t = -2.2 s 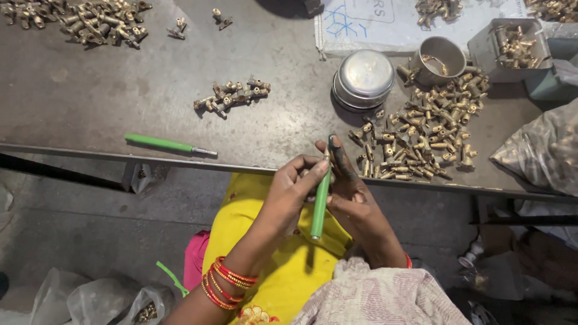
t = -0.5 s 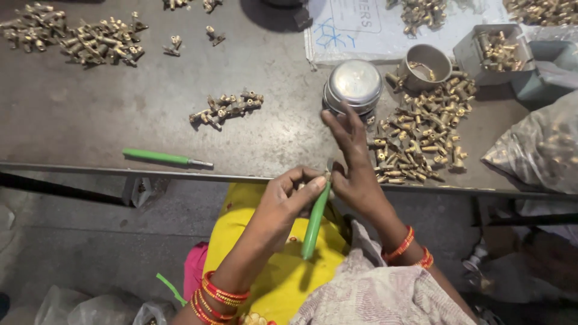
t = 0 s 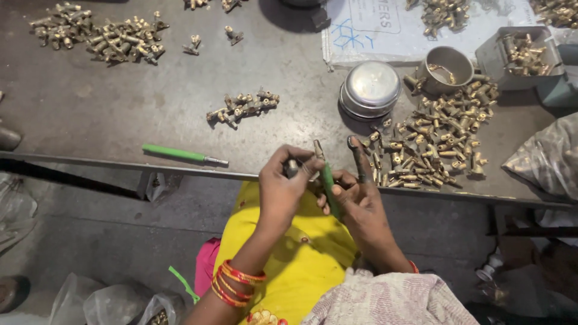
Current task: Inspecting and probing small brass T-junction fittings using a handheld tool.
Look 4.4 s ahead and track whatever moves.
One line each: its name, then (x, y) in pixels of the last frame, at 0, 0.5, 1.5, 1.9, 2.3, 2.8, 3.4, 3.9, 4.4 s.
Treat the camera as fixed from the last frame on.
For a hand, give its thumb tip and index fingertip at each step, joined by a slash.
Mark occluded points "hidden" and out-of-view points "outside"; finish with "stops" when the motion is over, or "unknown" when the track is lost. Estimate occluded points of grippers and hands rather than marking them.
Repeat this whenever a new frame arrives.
green-handled probe tool: (329, 183) (322, 179) (335, 187) (331, 187) (327, 184) (329, 193) (343, 172) (307, 177) (318, 171)
brass T-junction fitting: (294, 168) (288, 156) (312, 154) (282, 140) (307, 163) (306, 187) hidden hidden hidden
brass T-junction fitting: (215, 116) (215, 116) (215, 116) (215, 116) (215, 116) (215, 116) (217, 119) (281, 151) (286, 151)
left hand: (316, 158)/(311, 159) (294, 140)/(305, 139) (307, 157)/(310, 135) (280, 143)/(275, 117) (306, 163)/(311, 146) (293, 169)/(303, 161) (221, 118)/(213, 113) (281, 155)/(282, 137) (296, 156)/(287, 138)
right hand: (332, 189)/(355, 142) (322, 192)/(347, 141) (346, 183)/(329, 192) (340, 190)/(351, 143) (334, 189)/(348, 141) (344, 194)/(333, 159) (349, 176)/(360, 141) (314, 184)/(323, 144) (323, 180)/(324, 138)

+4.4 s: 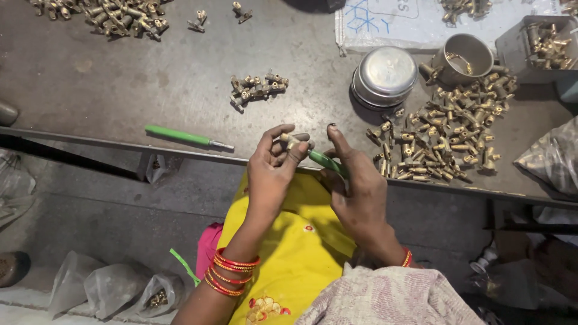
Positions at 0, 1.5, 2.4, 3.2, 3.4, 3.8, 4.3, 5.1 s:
green-handled probe tool: (325, 162) (326, 172) (331, 218) (326, 205) (324, 181) (323, 185) (323, 176) (338, 184)
brass T-junction fitting: (293, 141) (311, 154) (347, 169) (342, 157) (306, 169) (282, 156) (306, 154) (320, 157)
left hand: (302, 145)/(292, 125) (302, 166)/(306, 146) (339, 177)/(343, 180) (336, 174)/(337, 173) (328, 160)/(324, 159) (277, 123)/(293, 128) (305, 140)/(311, 133) (313, 153)/(320, 133)
right hand: (329, 172)/(334, 127) (331, 181)/(351, 133) (324, 182)/(355, 132) (350, 167)/(349, 125) (338, 185)/(353, 141) (332, 190)/(351, 141) (327, 186)/(354, 134) (348, 176)/(328, 186)

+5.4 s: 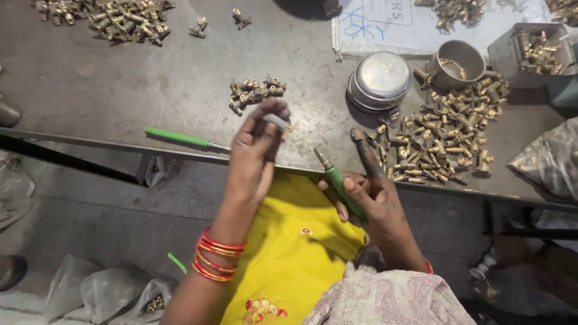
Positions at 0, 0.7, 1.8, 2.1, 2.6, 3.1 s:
green-handled probe tool: (338, 183) (329, 181) (321, 173) (320, 173) (322, 176) (325, 186)
brass T-junction fitting: (278, 123) (314, 166) hidden hidden hidden hidden
brass T-junction fitting: (236, 107) (236, 107) (290, 149) (303, 156) (299, 156) (309, 157)
left hand: (270, 123)/(267, 100) (310, 161)/(315, 148) (285, 139)/(280, 138) (298, 151)/(288, 144) (299, 154)/(299, 134) (318, 176)/(321, 163)
right hand: (348, 181)/(356, 137) (331, 190)/(350, 142) (326, 183)/(340, 142) (325, 181)/(340, 140) (324, 185)/(348, 138) (330, 189)/(350, 142)

